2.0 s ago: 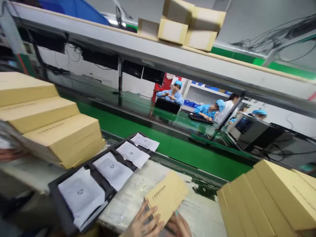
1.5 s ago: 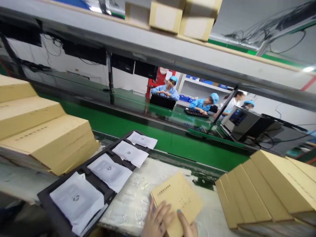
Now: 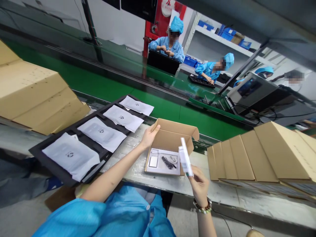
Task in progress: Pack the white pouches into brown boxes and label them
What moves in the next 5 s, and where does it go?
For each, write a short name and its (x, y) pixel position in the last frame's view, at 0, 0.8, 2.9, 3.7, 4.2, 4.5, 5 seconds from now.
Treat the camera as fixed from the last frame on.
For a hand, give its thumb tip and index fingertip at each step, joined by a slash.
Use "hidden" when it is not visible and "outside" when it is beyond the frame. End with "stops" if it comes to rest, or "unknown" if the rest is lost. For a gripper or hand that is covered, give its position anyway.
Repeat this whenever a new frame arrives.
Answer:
white plastic insert tray: (186, 158) (197, 156) (170, 153) (171, 151) stops
white pouch: (71, 156) (71, 156) hidden (157, 171) (154, 175) (155, 171) (156, 166)
right hand: (188, 175)/(188, 171) (195, 170)/(194, 165) (160, 167)/(156, 161) (159, 176)/(159, 168) (166, 171)/(167, 173) (162, 177)/(160, 169) (158, 174)/(159, 165)

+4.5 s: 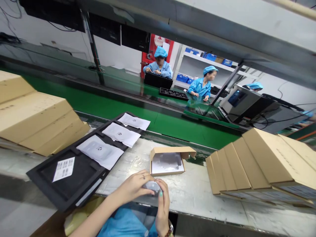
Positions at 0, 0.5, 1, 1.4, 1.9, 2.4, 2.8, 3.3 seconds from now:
brown cardboard box: (168, 161) (168, 161) (168, 159) (168, 157) (168, 158) (168, 160) (167, 169) (171, 146)
white plastic insert tray: (167, 163) (167, 163) (162, 166) (165, 164) (162, 165) (167, 167) hidden hidden
white pouch: (153, 186) (154, 182) (162, 164) (165, 160) (163, 161) (169, 162) hidden hidden
left hand: (153, 194)/(156, 183) (155, 189)/(153, 184) (164, 170)/(159, 159) (163, 170)/(158, 159) (162, 169)/(156, 161) (154, 156)/(156, 145) (147, 184)/(152, 163) (157, 136)/(158, 134)
right hand: (160, 193)/(157, 183) (155, 190)/(156, 179) (168, 164)/(161, 159) (165, 154)/(164, 155) (166, 151)/(167, 149) (186, 155)/(185, 146) (184, 182)/(183, 165) (191, 142)/(186, 149)

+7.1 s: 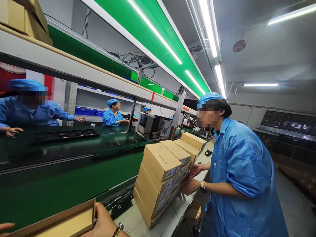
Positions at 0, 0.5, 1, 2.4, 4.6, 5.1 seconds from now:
brown cardboard box: (57, 225) (54, 231) outside outside (122, 228) outside

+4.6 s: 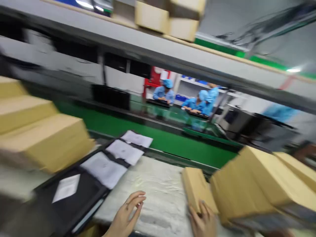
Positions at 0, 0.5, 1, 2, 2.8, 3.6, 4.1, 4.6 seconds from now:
brown cardboard box: (198, 190) (186, 187) (174, 183) stops
barcode label: (67, 188) (65, 191) (68, 190) (167, 202) (166, 209) (164, 210) (187, 194) (195, 189)
label backing paper: hidden hidden hidden hidden hidden (152, 203) outside hidden
left hand: (138, 207)/(144, 199) (64, 194)/(68, 181) (70, 196)/(69, 187) (168, 201)/(166, 180) (170, 213)/(167, 197) (162, 207)/(162, 208) outside outside

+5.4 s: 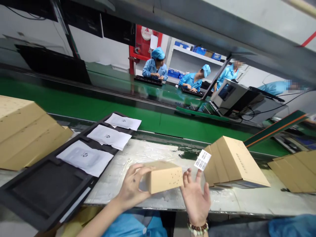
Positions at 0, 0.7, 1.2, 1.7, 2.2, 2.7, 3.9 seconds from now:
brown cardboard box: (163, 177) (159, 179) (155, 179) stops
barcode label: (202, 160) (193, 160) (180, 187) (165, 181) (156, 175) stops
left hand: (150, 183)/(151, 169) (143, 182)/(147, 163) (161, 190)/(174, 171) (142, 187)/(142, 172) (141, 187)/(143, 180) (141, 186)/(144, 181) (140, 186)/(147, 181)
right hand: (207, 181)/(199, 168) (180, 188)/(192, 170) (185, 180)/(183, 180) (170, 170)/(172, 172) (161, 165)/(163, 167) stops

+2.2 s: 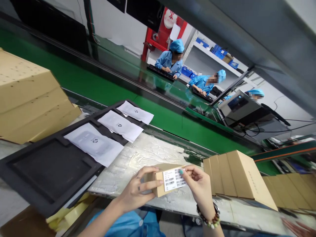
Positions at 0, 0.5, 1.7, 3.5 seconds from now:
left hand: (155, 188)/(162, 183) (155, 187)/(163, 184) (154, 187)/(165, 184) (254, 214)/(260, 212)

